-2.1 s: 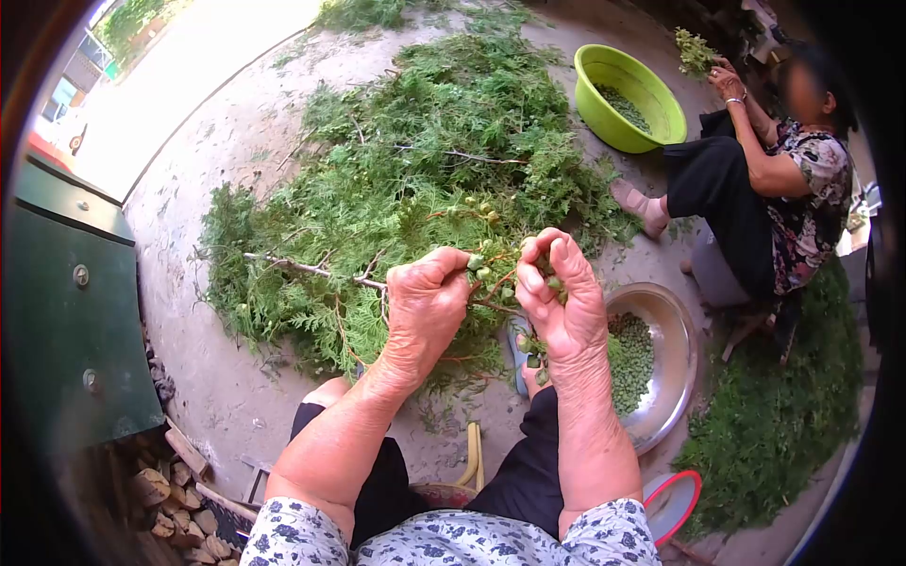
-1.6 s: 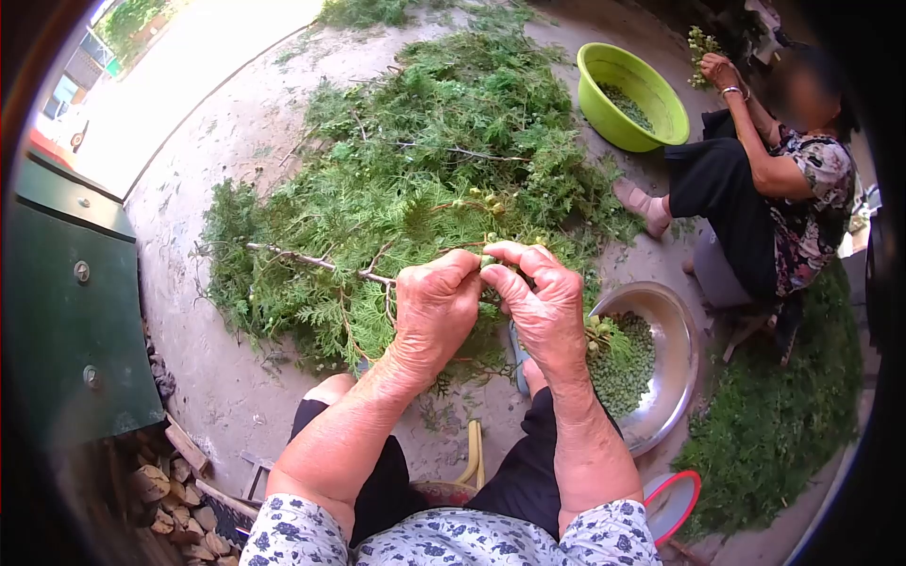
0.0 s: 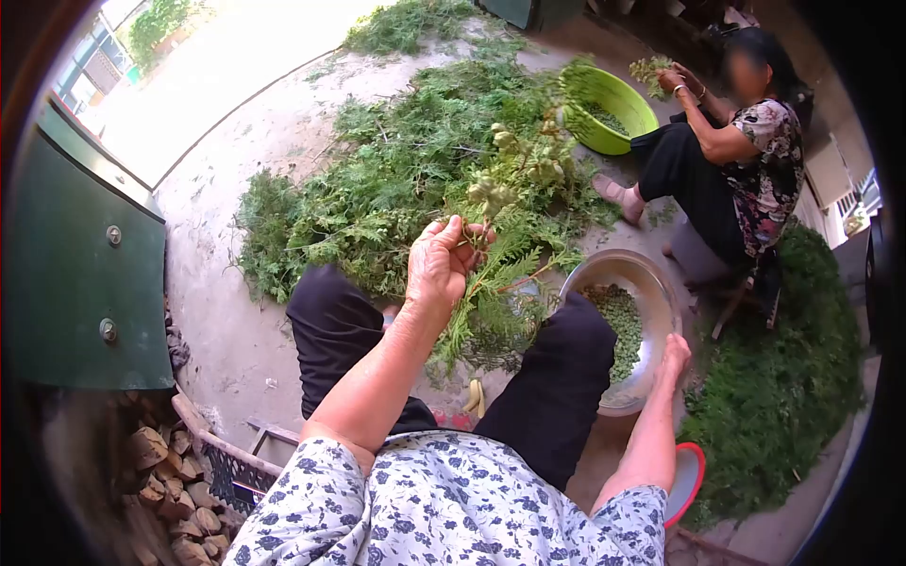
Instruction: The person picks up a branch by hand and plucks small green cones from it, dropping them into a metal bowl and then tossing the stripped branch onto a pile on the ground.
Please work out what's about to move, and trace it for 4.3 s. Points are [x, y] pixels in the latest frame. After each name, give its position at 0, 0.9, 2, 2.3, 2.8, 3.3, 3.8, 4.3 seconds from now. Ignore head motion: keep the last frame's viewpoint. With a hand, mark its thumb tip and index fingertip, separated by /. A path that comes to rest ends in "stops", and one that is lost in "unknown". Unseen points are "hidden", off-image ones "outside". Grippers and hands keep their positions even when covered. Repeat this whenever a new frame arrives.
cypress branch with green cones: [503, 226] [452, 287] [366, 324] [368, 325] [383, 337] [387, 334] [392, 338] [398, 339]
left hand: [453, 216]/[459, 220] [435, 317]/[440, 308] [373, 309]/[403, 312] [379, 310]/[407, 313] [374, 324]/[404, 326] [389, 318]/[408, 325] [372, 337]/[396, 331] [394, 332]/[425, 332]
right hand: [670, 332]/[672, 329] [440, 340]/[444, 326] [428, 351]/[429, 330] [433, 343]/[438, 338] [454, 317]/[447, 309] [456, 322]/[453, 322] [637, 320]/[649, 301] [462, 347]/[458, 331]

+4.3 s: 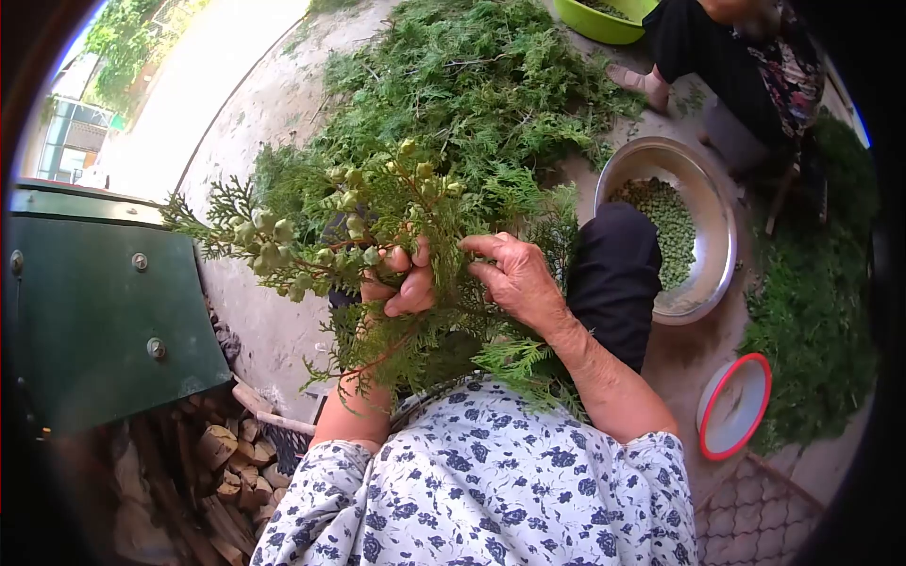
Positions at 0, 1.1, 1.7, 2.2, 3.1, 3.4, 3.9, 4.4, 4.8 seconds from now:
cypress branch with green cones: [396, 266] [394, 263] [400, 262] [393, 239] [419, 221] [413, 227] [414, 229] [407, 240] [403, 239]
left hand: [384, 257]/[418, 249] [390, 246]/[417, 255] [383, 278]/[411, 249] [407, 226]/[432, 234] [470, 229]/[462, 214] [458, 210]/[465, 217] [453, 220]/[459, 228] [457, 228]/[457, 226] [434, 221]/[437, 223]
right hand: [479, 263]/[470, 244] [473, 250]/[472, 249] [663, 213]/[666, 187] [468, 237]/[462, 238] [474, 234]/[478, 232] [479, 243]/[476, 237] [488, 215]/[507, 185] [485, 252]/[488, 208] [500, 273]/[505, 233]

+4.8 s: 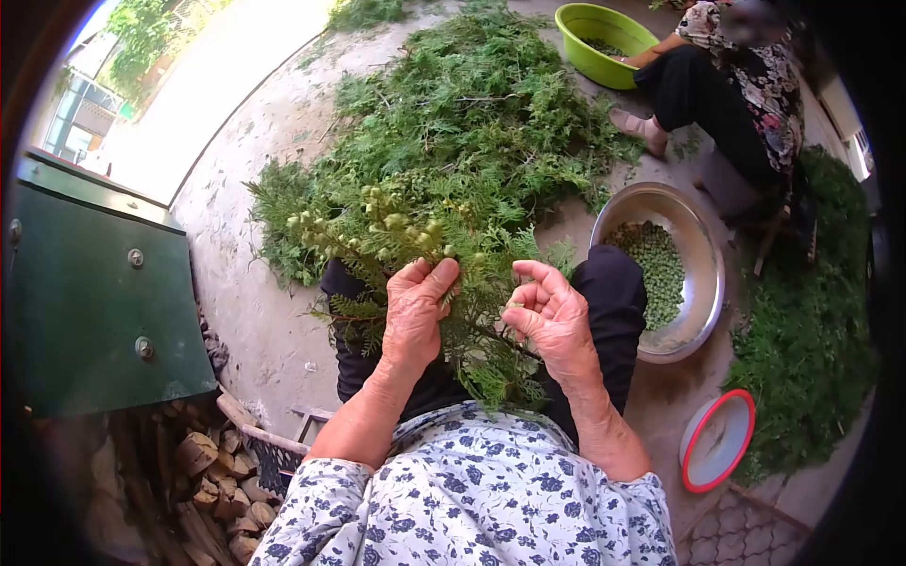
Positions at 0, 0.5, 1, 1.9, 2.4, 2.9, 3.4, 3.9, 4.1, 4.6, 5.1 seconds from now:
left hand: [448, 258]/[450, 259] [456, 270]/[455, 273] [469, 282]/[456, 302] [489, 279]/[473, 298] [477, 282]/[458, 300] [486, 288]/[469, 312] [487, 291]/[459, 311] [485, 286]/[457, 303] [497, 285]/[469, 305] [488, 288]/[486, 290] [495, 303]/[501, 291]
right hand: [506, 310]/[512, 273] [498, 272]/[492, 270] [567, 235]/[564, 233] [512, 261]/[512, 248] [571, 229]/[557, 229] [522, 242]/[527, 237] [577, 223]/[568, 229] [514, 256]/[506, 249] [528, 256]/[530, 247] [688, 257]/[694, 241] [574, 300]/[570, 274]

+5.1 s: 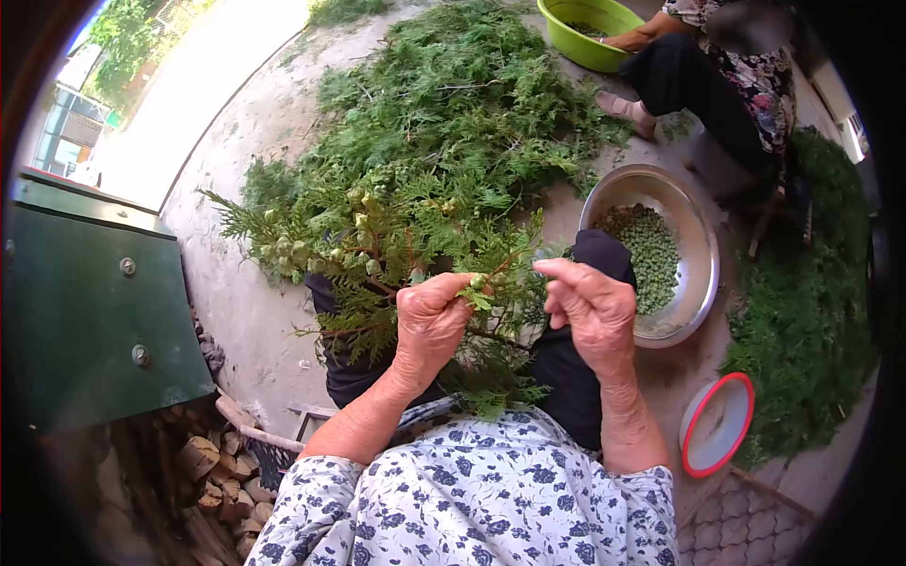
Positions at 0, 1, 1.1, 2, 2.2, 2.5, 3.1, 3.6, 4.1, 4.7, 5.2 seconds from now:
cypress branch with green cones: [405, 276] [401, 275] [402, 275] [395, 280] [396, 284] [392, 289] [389, 286] stops
left hand: [475, 293]/[481, 280] [461, 277]/[462, 277] [462, 275]/[460, 281] [463, 284]/[462, 279] [486, 333]/[488, 315] [499, 381]/[485, 342] [453, 276]/[449, 267] [452, 261]/[444, 249] [459, 266]/[452, 259] [459, 277]/[450, 268] [455, 272]/[450, 268]
right hand: [556, 286]/[551, 260] [548, 253]/[536, 244] [531, 264]/[523, 256] [676, 253]/[682, 230] [596, 229]/[592, 218] [467, 257]/[471, 261] [461, 281]/[464, 280] [456, 287]/[459, 286] [459, 260]/[459, 236] [512, 223]/[505, 219] [490, 253]/[482, 255]

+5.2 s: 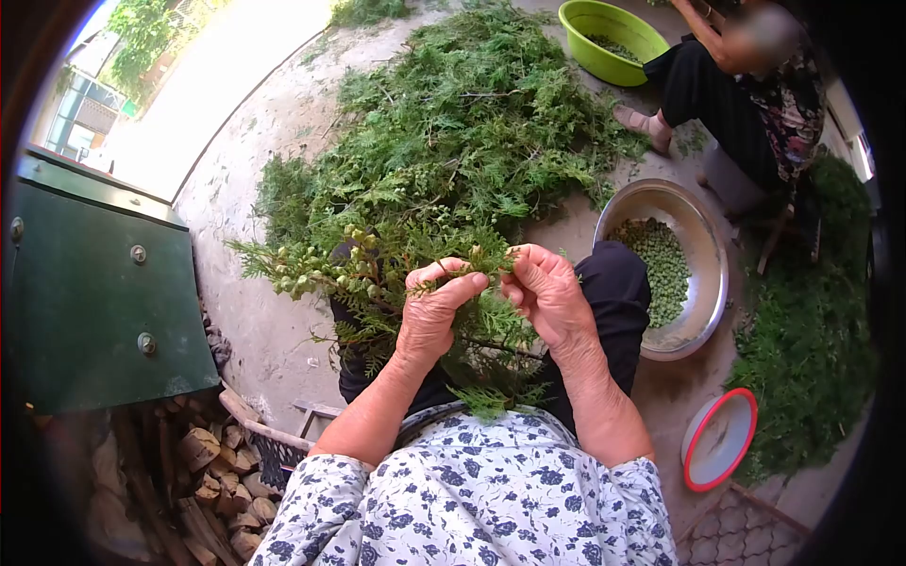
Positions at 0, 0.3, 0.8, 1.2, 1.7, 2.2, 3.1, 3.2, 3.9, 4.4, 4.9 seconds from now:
cypress branch with green cones: [408, 286] [409, 286] [410, 287] [417, 289] [409, 293] [410, 292] [414, 291] [416, 287] [413, 288] [413, 273] [434, 244]
left hand: [480, 277]/[475, 273] [474, 294]/[474, 285] [487, 298]/[488, 286] [506, 287]/[497, 287] [420, 290]/[439, 302] [437, 301]/[450, 303] [489, 297]/[489, 290] [495, 297]/[497, 289] [514, 309]/[504, 284] [535, 318]/[531, 254] [464, 275]/[461, 217]
right hand: [515, 260]/[507, 262] [516, 254]/[495, 250] [500, 269]/[495, 253] [576, 254]/[575, 233] [701, 286]/[711, 278] [596, 256]/[597, 247] [508, 305]/[499, 280] [515, 304]/[507, 277] [669, 261]/[674, 247] [467, 344]/[461, 310] [476, 265]/[473, 264]

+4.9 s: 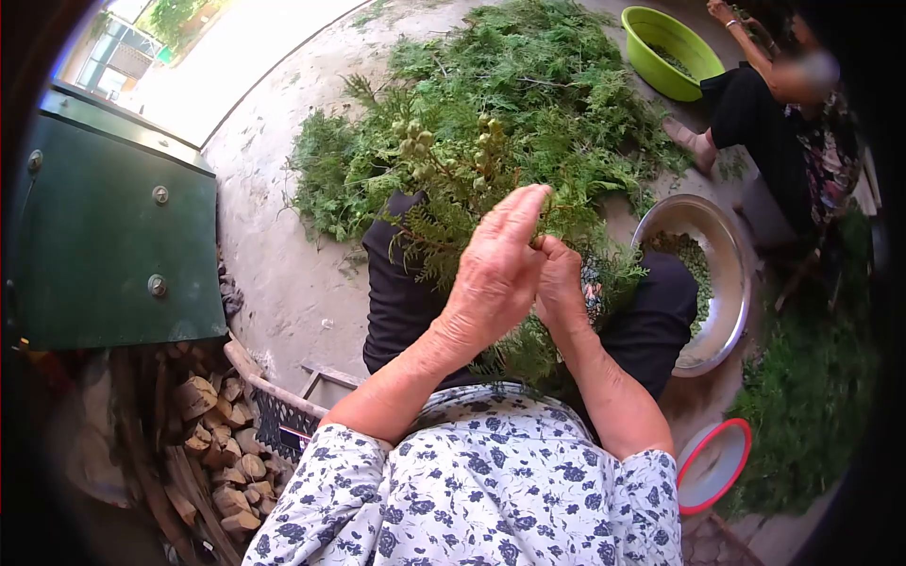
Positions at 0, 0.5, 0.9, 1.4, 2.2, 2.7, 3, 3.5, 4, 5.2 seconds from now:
cypress branch with green cones: [488, 219] [516, 148] [519, 130] [502, 92] [549, 85] [524, 89] [534, 81] [540, 83] [541, 76] [547, 79]
left hand: [526, 254]/[537, 194] [485, 130]/[472, 114] [519, 100]/[525, 109] [494, 46]/[501, 50] [547, 81]/[552, 88] [531, 81]/[536, 81] [542, 77]/[549, 78] [548, 80]/[555, 81] [549, 80]/[550, 91] [553, 83]/[551, 97]
right hand: [528, 248]/[524, 245] [535, 184]/[537, 186] [544, 168]/[544, 170] [640, 169]/[629, 165] [600, 72]/[593, 66] [550, 86]/[554, 74] [559, 82]/[564, 76] [573, 78]/[563, 87] [577, 70]/[575, 79] [584, 67]/[579, 72]

